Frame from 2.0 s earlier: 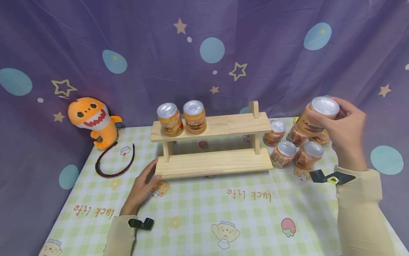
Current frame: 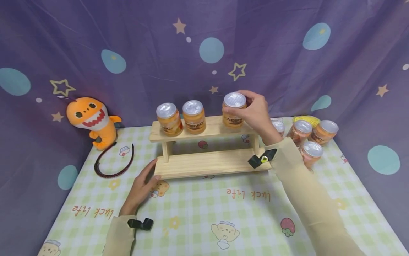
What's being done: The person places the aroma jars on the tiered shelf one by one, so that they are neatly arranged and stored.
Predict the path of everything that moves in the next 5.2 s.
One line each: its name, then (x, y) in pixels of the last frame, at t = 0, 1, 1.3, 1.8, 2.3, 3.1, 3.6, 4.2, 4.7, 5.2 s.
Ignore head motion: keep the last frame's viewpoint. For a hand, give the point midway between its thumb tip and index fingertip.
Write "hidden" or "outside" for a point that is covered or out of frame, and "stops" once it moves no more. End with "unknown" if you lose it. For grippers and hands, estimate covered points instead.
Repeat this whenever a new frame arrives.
orange aroma jar with silver lid: (234, 110) (219, 115) stops
right hand: (223, 102) (209, 107) (209, 107) (211, 105) (235, 99) (306, 116) (315, 137) (305, 147) stops

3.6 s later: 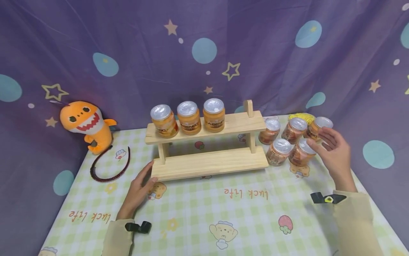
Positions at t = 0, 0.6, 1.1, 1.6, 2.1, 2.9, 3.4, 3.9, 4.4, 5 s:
orange aroma jar with silver lid: (302, 152) (304, 152) (304, 152) (304, 152) (312, 142) (300, 122) (281, 109) (260, 106) (244, 109) (241, 112)
right hand: (310, 134) (301, 144) (299, 146) (300, 144) (308, 136) (297, 112) (275, 101) (252, 97) (236, 101) (233, 103)

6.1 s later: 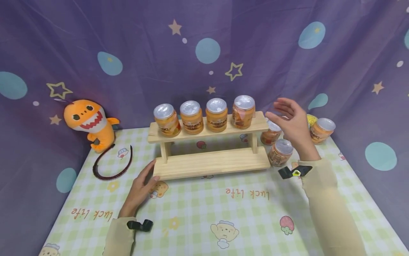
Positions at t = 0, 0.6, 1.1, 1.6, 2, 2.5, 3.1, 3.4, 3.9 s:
orange aroma jar with silver lid: (281, 153) (281, 153) (280, 153) (281, 152) (281, 152) (281, 153) (286, 146) (281, 143) (262, 140)
right hand: (267, 106) (285, 131) (280, 143) (275, 147) (275, 146) (276, 146) (280, 138) (276, 136) (255, 134)

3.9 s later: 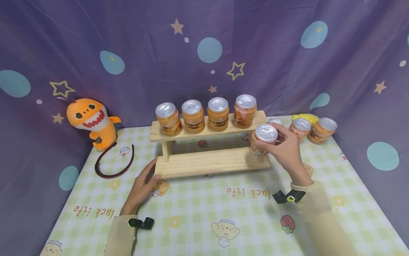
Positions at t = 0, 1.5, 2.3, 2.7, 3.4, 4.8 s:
orange aroma jar with silver lid: (263, 139) (196, 148) (178, 156) (174, 156) stops
right hand: (256, 133) (186, 145) (166, 152) (163, 154) (165, 152) (275, 131)

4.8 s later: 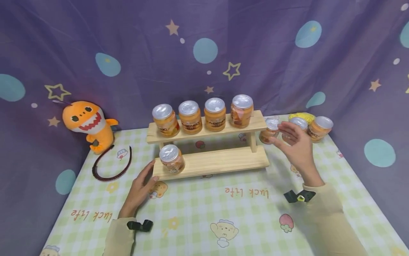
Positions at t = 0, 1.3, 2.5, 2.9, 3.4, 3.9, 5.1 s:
orange aroma jar with silver lid: (320, 128) (319, 128) (327, 124) (329, 117) (313, 117) (289, 121) (212, 144)
right hand: (271, 130) (319, 117) (323, 117) (322, 111) (306, 110) (280, 115) (201, 141)

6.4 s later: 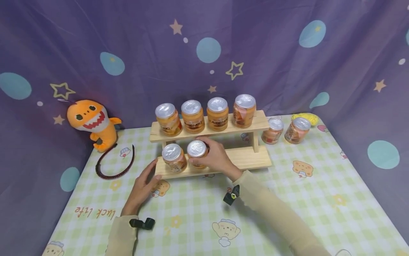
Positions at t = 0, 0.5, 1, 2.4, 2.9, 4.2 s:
orange aroma jar with silver lid: (297, 130) (297, 130) (297, 130) (297, 130) (298, 131) (296, 121)
right hand: (187, 150) (200, 148) (246, 135) (294, 122) (293, 123) (288, 115)

